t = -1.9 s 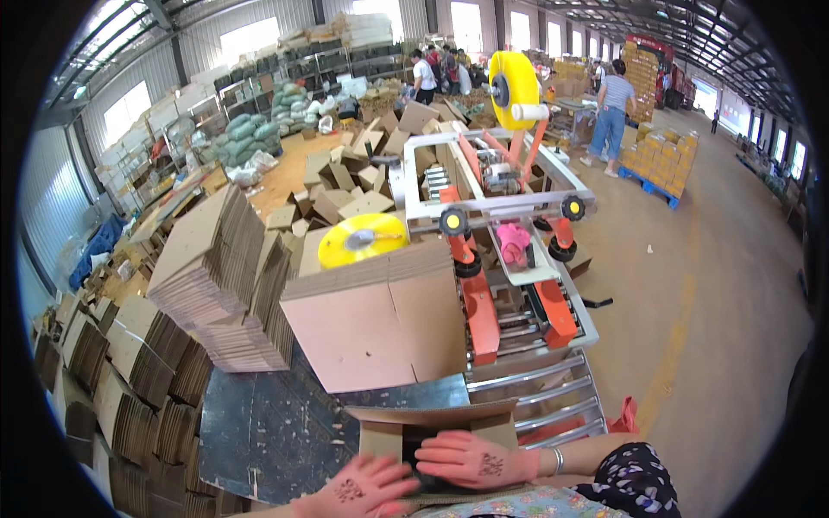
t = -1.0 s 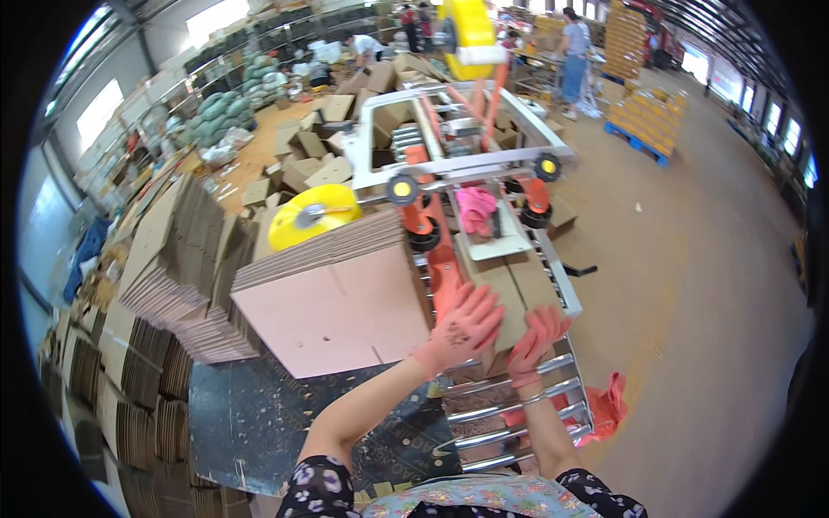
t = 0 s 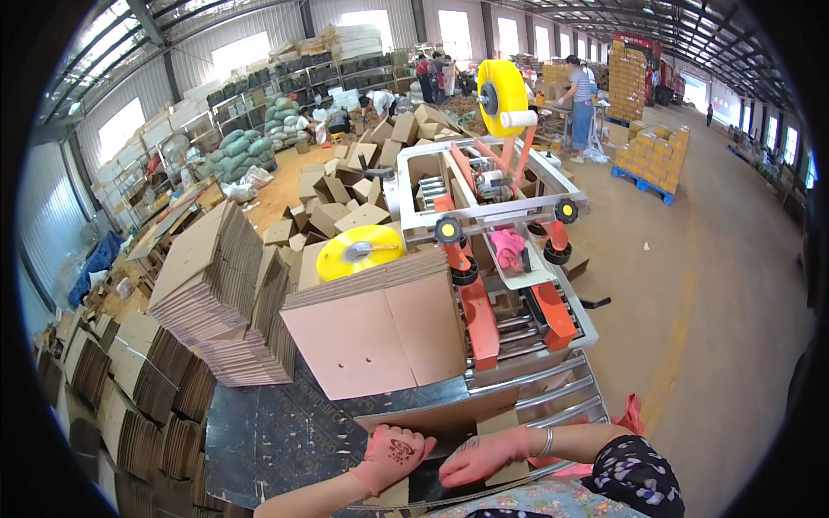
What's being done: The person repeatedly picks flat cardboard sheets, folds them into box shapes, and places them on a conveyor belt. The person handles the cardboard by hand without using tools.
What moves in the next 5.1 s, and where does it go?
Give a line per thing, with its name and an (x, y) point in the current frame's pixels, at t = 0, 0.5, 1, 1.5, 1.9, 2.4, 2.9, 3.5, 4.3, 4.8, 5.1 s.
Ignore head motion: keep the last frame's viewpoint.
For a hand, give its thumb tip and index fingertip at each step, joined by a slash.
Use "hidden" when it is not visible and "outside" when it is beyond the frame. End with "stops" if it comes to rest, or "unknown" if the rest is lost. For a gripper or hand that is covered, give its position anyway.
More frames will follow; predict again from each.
brown cardboard box: (440, 447) (454, 456) (539, 343) (509, 288) hidden hidden hidden hidden hidden hidden hidden
brown cardboard box: (378, 337) (378, 337) (378, 337) (367, 336) (382, 411) (436, 447) (497, 424) (523, 311) hidden hidden hidden
brown cardboard box: hidden hidden hidden hidden (371, 329) (371, 329) (371, 329) (361, 335) (460, 441) (459, 455) (571, 392)
left hand: (430, 446)/(408, 451) (399, 437)/(374, 405) (563, 316)/(566, 299) (354, 332)/(337, 315) (322, 359)/(300, 350) (409, 506)/(410, 475) (468, 383)/(454, 370) (430, 370)/(426, 359) (420, 456)/(418, 453) (406, 418)/(393, 385) (565, 332)/(564, 320)
right hand: (447, 485)/(459, 484) (518, 470)/(513, 446) (561, 382)/(563, 372) (376, 319)/(371, 289) (457, 456)/(463, 445) (429, 477)/(416, 463) (551, 458)/(551, 440) (418, 346)/(412, 323) (432, 491)/(452, 497) (524, 475)/(520, 454) (601, 430)/(605, 413)

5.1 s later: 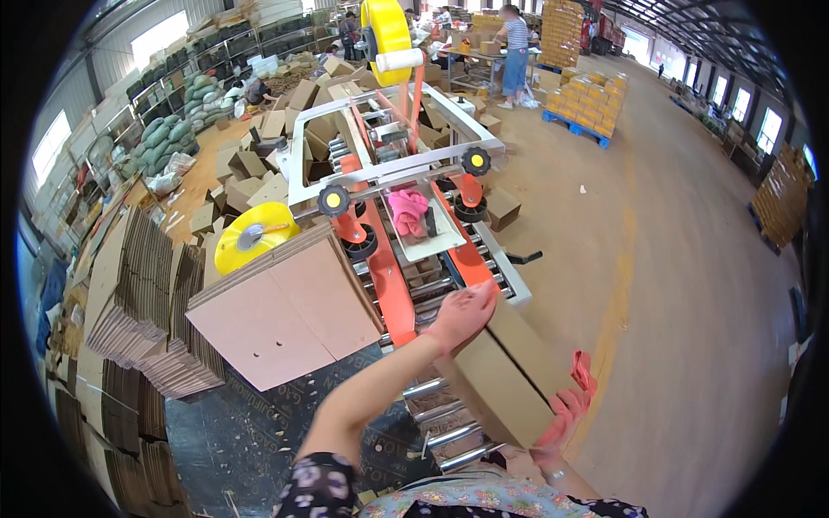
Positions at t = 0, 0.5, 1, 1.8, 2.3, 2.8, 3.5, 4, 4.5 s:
brown cardboard box: (508, 369) (450, 270) hidden hidden hidden hidden hidden hidden hidden
brown cardboard box: (288, 313) (280, 308) (290, 336) (368, 472) (503, 372) (456, 268) hidden hidden hidden
brown cardboard box: hidden hidden hidden (287, 311) (287, 311) (286, 302) (337, 420) (350, 445) (507, 379)
left hand: (494, 303)/(492, 289) (324, 326)/(315, 312) (235, 339)/(228, 314) (342, 487)/(326, 445) (487, 315)/(482, 293) (340, 325)/(336, 316) (264, 387)/(254, 400) (331, 461)/(316, 425) (480, 326)/(479, 319)
right hand: (543, 413)/(547, 394) (293, 284)/(285, 255) (286, 374)/(291, 367) (374, 448)/(359, 426) (549, 412)/(549, 395) (293, 286)/(285, 256) (412, 472)/(415, 458) (373, 408)/(360, 380) (553, 430)/(555, 411)

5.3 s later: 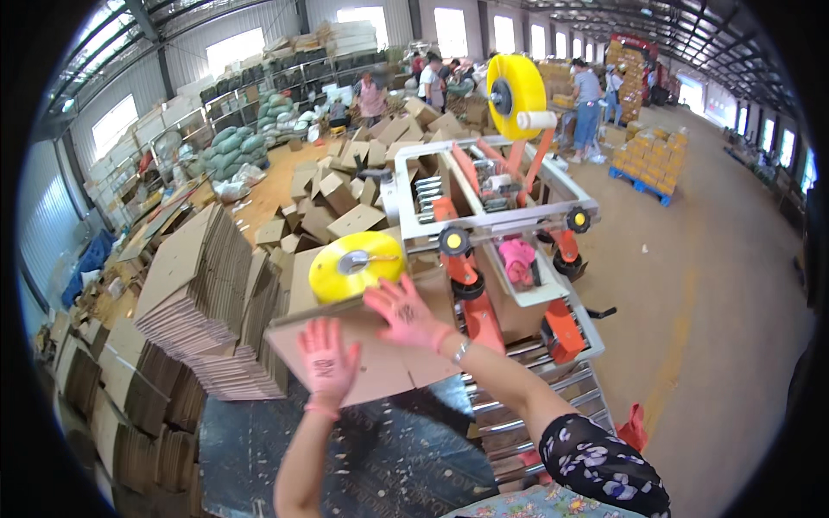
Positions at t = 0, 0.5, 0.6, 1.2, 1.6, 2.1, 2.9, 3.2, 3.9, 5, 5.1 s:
brown cardboard box: (365, 343) (433, 456) (431, 477) (466, 475) (576, 385) (531, 306) hidden hidden hidden hidden hidden
brown cardboard box: hidden (376, 332) (376, 332) (376, 332) (376, 332) (370, 331) (408, 370) (404, 370) (515, 476) (506, 316) (506, 316)
left hand: (360, 348)/(341, 324) (356, 428)/(338, 434) (403, 464)/(383, 469) (413, 433)/(401, 406) (584, 331)/(582, 317) (378, 353)/(367, 337) (339, 381)/(340, 364) (285, 359)/(285, 349) (416, 504)/(409, 475) (324, 461)/(310, 450) (303, 458)/(289, 447)
right hand: (379, 330)/(371, 301) (509, 499)/(514, 489) outside/(489, 509) (527, 498)/(524, 475) (601, 413)/(600, 400) (376, 313)/(372, 281) (364, 389)/(354, 353) (388, 438)/(397, 430) (447, 468)/(438, 441) (385, 422)/(378, 404) (364, 426)/(354, 409)

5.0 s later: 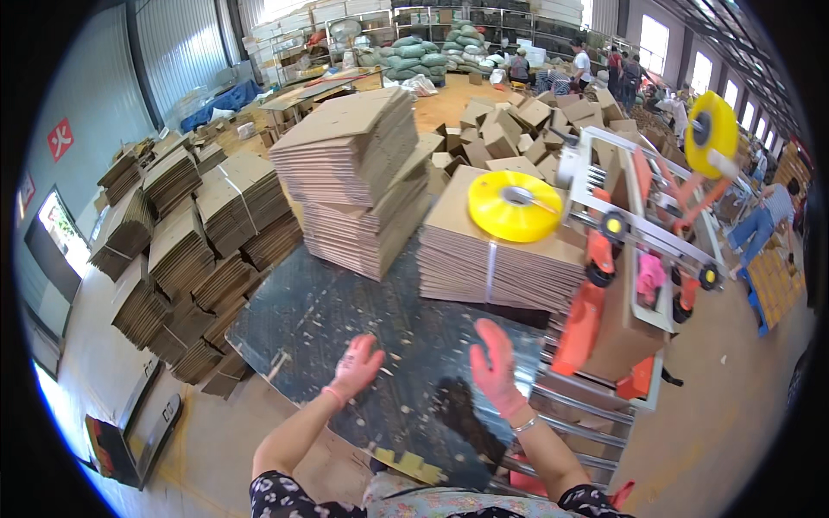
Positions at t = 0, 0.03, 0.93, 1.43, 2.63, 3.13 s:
stack of flat cardboard sheets: (347, 145) (347, 145) (325, 148) (294, 192) (438, 424) (523, 328)
left hand: (383, 355)/(375, 339) (365, 342)/(357, 326) (290, 192)/(303, 191) (243, 291)/(260, 284) (412, 491)/(429, 473) (474, 409)/(476, 387)
right hand: (473, 349)/(480, 329) (452, 342)/(456, 321) (399, 193)/(405, 193) (404, 293)/(409, 284) (514, 441)/(497, 439) (555, 410)/(542, 407)

